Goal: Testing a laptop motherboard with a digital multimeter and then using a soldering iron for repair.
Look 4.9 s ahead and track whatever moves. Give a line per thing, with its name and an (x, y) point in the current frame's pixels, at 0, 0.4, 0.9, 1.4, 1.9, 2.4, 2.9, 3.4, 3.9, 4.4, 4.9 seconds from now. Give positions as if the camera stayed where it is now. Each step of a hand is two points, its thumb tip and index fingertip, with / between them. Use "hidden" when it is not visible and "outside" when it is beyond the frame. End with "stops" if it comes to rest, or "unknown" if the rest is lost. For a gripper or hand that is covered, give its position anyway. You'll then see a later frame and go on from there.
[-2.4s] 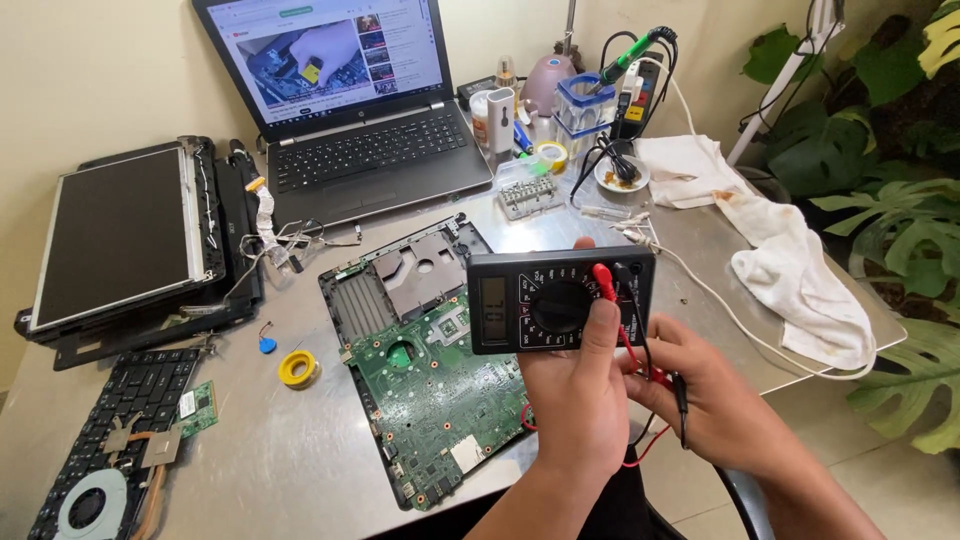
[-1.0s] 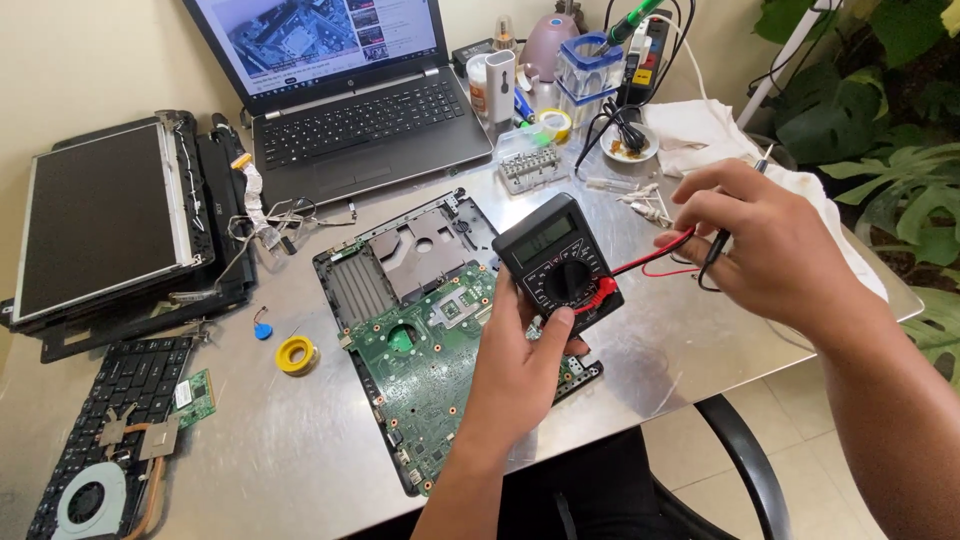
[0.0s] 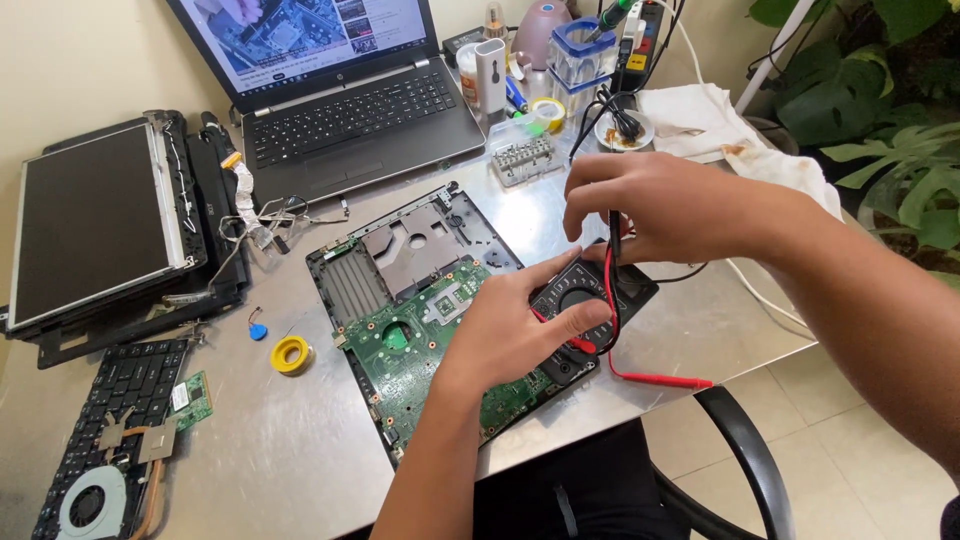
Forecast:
black digital multimeter: (588, 305) (597, 326) (567, 252) (598, 268) (583, 200) (637, 207) (732, 194) (727, 195) (707, 197) stops
red and black test probes: (615, 255) (582, 246) (616, 309) (652, 316) (616, 313) (788, 192) (759, 141) (732, 160) hidden hidden hidden
green-handled soldering iron: (612, 18) (612, 18) (612, 18) (612, 18) (612, 18) (612, 18) (612, 18) (612, 18) (612, 18) outside outside
left hand: (605, 306)/(589, 249) (599, 326)/(596, 295) (560, 254)/(546, 191) (591, 245)/(572, 231) (580, 184)/(563, 173) (637, 186)/(611, 197) (728, 190)/(692, 201) (766, 200)/(675, 199) (704, 203)/(674, 173) (524, 152)/(516, 136) (444, 199)/(443, 178)
right hand: (589, 260)/(575, 241) (585, 290)/(554, 257) (601, 181)/(598, 198) (662, 346)/(619, 289) (611, 321)/(619, 311) (790, 193)/(796, 195) (762, 137)/(753, 140) (713, 148)/(725, 141) (673, 85)/(674, 87) outside outside

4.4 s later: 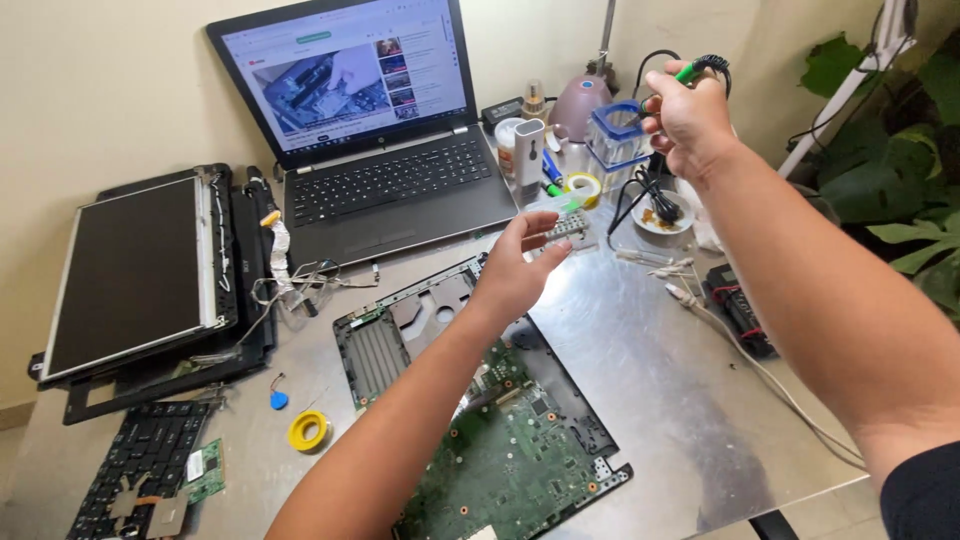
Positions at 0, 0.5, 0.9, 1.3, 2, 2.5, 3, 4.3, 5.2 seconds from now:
green-handled soldering iron: (675, 81) (675, 49) (666, 200) (678, 233) (835, 171) (834, 179) (841, 180) (745, 212) (725, 217)
bundled black power cord: (655, 197) (655, 197) (655, 197) (655, 197) (655, 197) (670, 193) stops
left hand: (567, 242)/(558, 220) (483, 291)/(483, 265) (377, 471)/(368, 431) (388, 441)/(377, 399) (616, 197)/(622, 196) (629, 208)/(638, 217) (629, 210)/(641, 219) (605, 268)/(598, 252) (477, 367)/(471, 365)
right hand: (653, 74)/(663, 69) (743, 32)/(720, 57) (725, 157)/(696, 185) (729, 181)/(702, 201) (924, 208)/(872, 187) (926, 214)/(869, 193) (934, 217)/(876, 198) (806, 184)/(799, 191) (769, 191)/(764, 198)

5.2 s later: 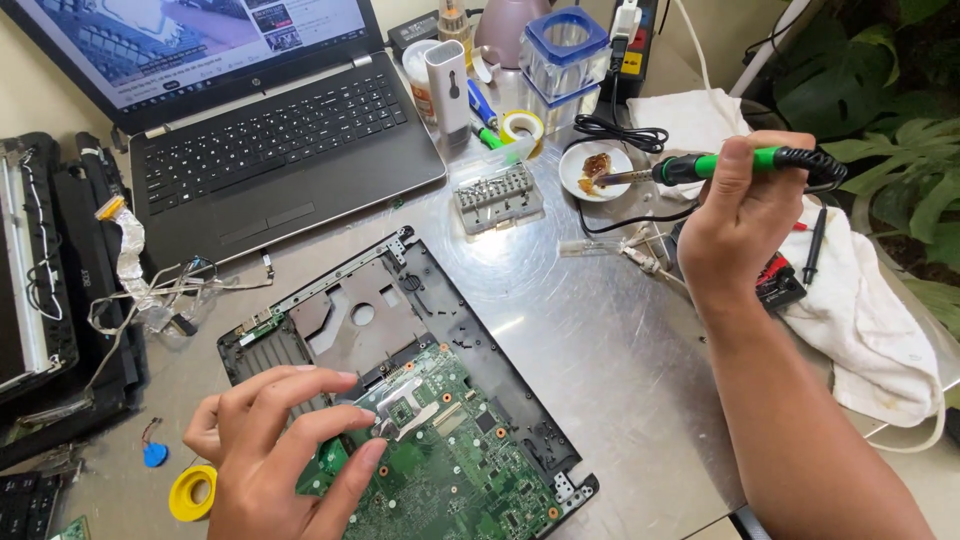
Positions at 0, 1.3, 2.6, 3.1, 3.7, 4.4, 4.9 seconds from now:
green-handled soldering iron: (687, 170) (690, 167) (852, 118) (864, 107) (814, 114) (815, 113) (779, 105)
small white dish of flux: (595, 170) (595, 170) (596, 166) (571, 170) (505, 255) (499, 250) (499, 250)
small clear plastic tube: (586, 247) (586, 247) (586, 247) (586, 247) (586, 247) (456, 223) (375, 207)
left hand: (376, 430)/(370, 424) (381, 425)/(371, 405) (550, 191)/(557, 165) (529, 198)/(529, 171) (461, 263)/(470, 239) (579, 240)/(583, 252) (357, 216)/(355, 217)
right hand: (749, 141)/(740, 148) (750, 140)/(741, 152) (946, 175)/(900, 156) (936, 171)/(902, 148) (899, 169)/(871, 142) (897, 166)/(871, 141) (852, 168)/(826, 146)

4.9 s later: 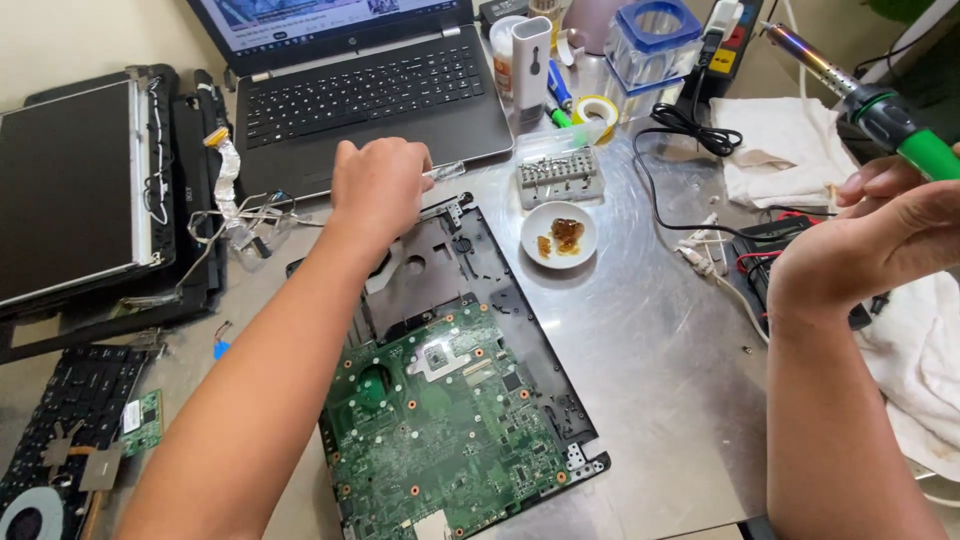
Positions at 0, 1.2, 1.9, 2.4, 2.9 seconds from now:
green-handled soldering iron: (882, 117) hidden hidden (685, 209) (669, 216)
yellow solder wire spool: (252, 392) (252, 392) (225, 517) (252, 498) (243, 529)
left hand: (425, 179)/(422, 180) (262, 395)/(242, 345) (261, 512)/(238, 466) (265, 482)/(282, 468) (276, 493)/(279, 489)

